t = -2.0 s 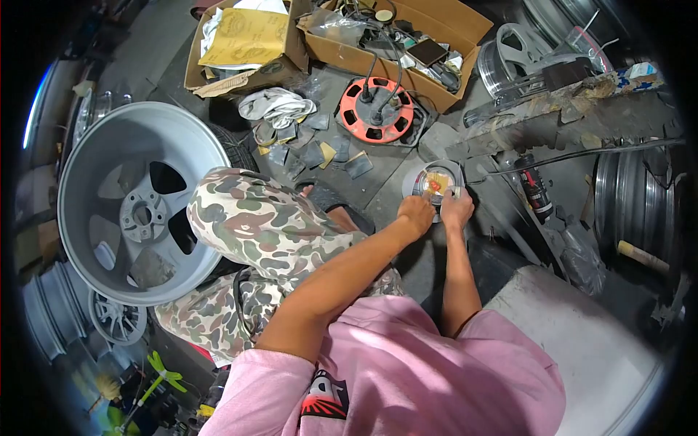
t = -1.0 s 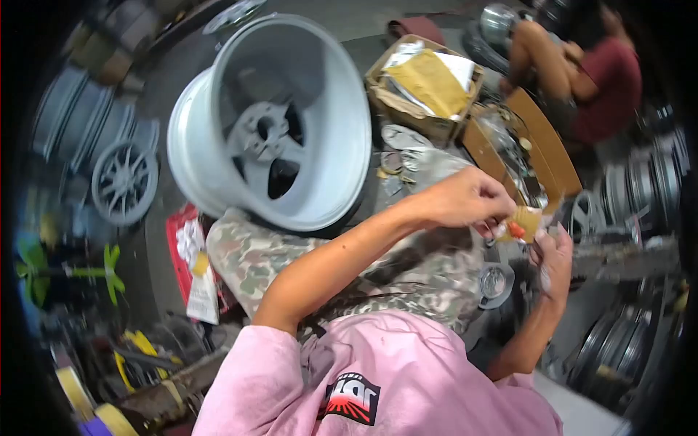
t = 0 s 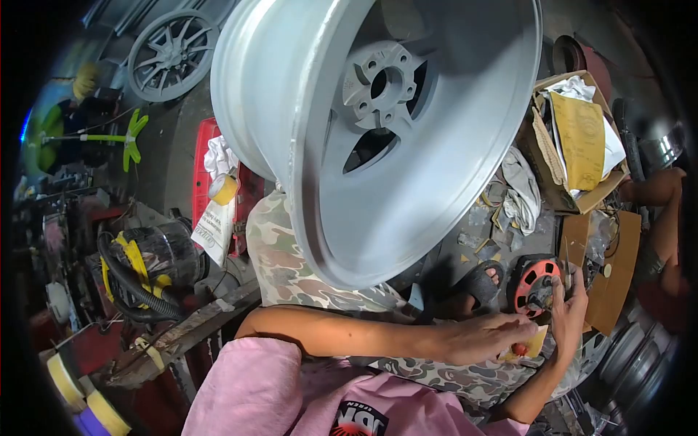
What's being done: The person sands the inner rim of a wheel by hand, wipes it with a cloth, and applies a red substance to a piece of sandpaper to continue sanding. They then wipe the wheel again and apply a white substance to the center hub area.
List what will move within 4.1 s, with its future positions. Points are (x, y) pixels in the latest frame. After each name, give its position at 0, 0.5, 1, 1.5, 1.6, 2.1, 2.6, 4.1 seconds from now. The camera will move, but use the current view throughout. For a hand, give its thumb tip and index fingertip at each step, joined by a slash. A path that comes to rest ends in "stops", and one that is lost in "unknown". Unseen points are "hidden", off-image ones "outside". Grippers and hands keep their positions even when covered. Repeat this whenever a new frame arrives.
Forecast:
yellow sandpaper piece with red putty: (526, 344) (533, 255) (523, 230) (532, 243) (531, 243) (529, 234) (536, 246) (529, 238)
thin metal putty spatula: (568, 272) (558, 273) (569, 280) (558, 287) (556, 283) (547, 291) (565, 277) (557, 281)
left hand: (536, 328)/(530, 339) (517, 248)/(535, 251) (518, 221)/(526, 215) (526, 231)/(535, 218) (524, 231)/(533, 217) (527, 226)/(534, 209) (527, 235)/(534, 229) (527, 229)/(531, 210)
right hand: (560, 275)/(562, 265) (549, 282)/(560, 276) (564, 291)/(569, 274) (556, 293)/(562, 283) (554, 293)/(559, 282) (546, 299)/(547, 288) (551, 293)/(568, 278) (553, 299)/(564, 281)

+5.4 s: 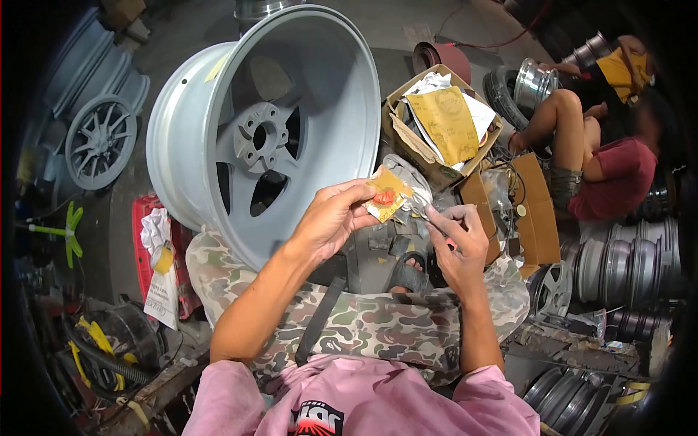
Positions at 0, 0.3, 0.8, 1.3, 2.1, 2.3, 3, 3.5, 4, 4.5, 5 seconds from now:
yellow sandpaper piece with red putty: (386, 195) (381, 190) (382, 191) (382, 193) (382, 193) (388, 197) (383, 192) (385, 196) (386, 198) (386, 196) (363, 184)
left hand: (373, 186)/(384, 183) (366, 186)/(377, 181) (366, 184)/(376, 176) (373, 185)/(379, 175) (370, 186)/(378, 177) (373, 189)/(385, 185) (369, 185)/(378, 175) (375, 187)/(381, 178) (376, 189)/(384, 182) (370, 188)/(380, 181) (354, 176)/(362, 167)

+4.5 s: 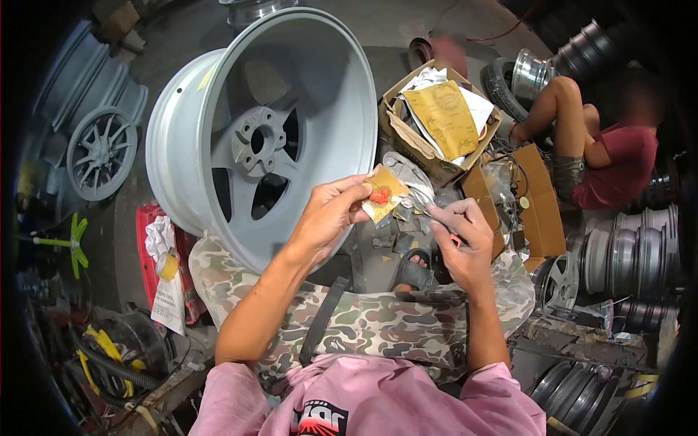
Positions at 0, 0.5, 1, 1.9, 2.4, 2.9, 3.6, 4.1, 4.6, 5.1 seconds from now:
yellow sandpaper piece with red putty: (383, 193) (360, 183) (383, 206) (376, 159) (368, 159) (367, 168) (370, 174) (375, 183) (374, 176) (373, 177)
thin metal putty spatula: (430, 210) (428, 206) (438, 210) (450, 187) (453, 181) (422, 188) (423, 192) (420, 206) (424, 197) (425, 197)
left hand: (367, 186)/(377, 179) (350, 175)/(358, 166) (374, 191)/(387, 190) (359, 156)/(372, 152) (349, 156)/(357, 141) (347, 160)/(357, 145) (354, 164)/(362, 152) (359, 171)/(373, 159) (356, 165)/(368, 154) (355, 165)/(366, 155)
right hand: (434, 227)/(432, 207) (439, 228)/(438, 209) (434, 229)/(436, 218) (455, 201)/(454, 184) (455, 196)/(456, 174) (434, 209)/(431, 185) (438, 211)/(434, 191) (432, 218)/(423, 205) (434, 217)/(432, 195) (440, 219)/(437, 197)

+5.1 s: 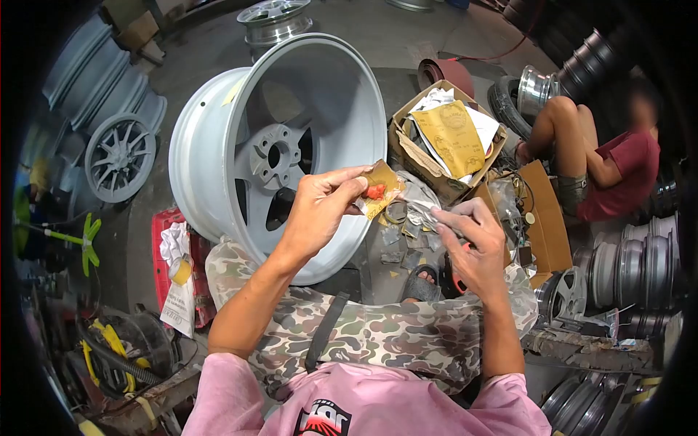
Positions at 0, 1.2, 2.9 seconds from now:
yellow sandpaper piece with red putty: (378, 190) (400, 191) (252, 38)
thin metal putty spatula: (426, 208) (451, 212) (227, 43)
large gray five-spoke wheel: (279, 158) (279, 158) (258, 149)
left hand: (362, 178)/(373, 170) (385, 180)/(393, 167) (244, 20)/(251, 32)
right hand: (440, 229)/(437, 208) (476, 244)/(470, 225) (332, 157)/(333, 152)

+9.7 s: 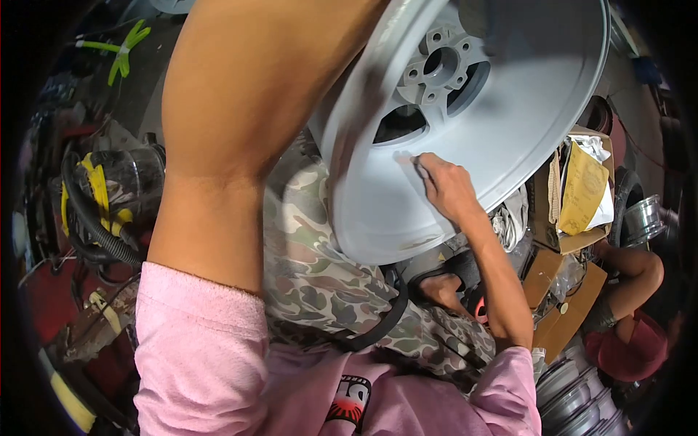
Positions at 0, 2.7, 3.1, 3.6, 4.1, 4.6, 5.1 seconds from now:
yellow sandpaper piece with red putty: hidden hidden (647, 300) (574, 335) (554, 366) hidden hidden
thin metal putty spatula: hidden hidden (673, 289) (608, 334) (572, 379) hidden hidden
right hand: (427, 174)/(425, 165) (578, 237)/(580, 226) (638, 320)/(633, 287) (616, 341)/(615, 320) (566, 373)/(565, 364) (451, 361)/(451, 358) (483, 360)/(491, 360)

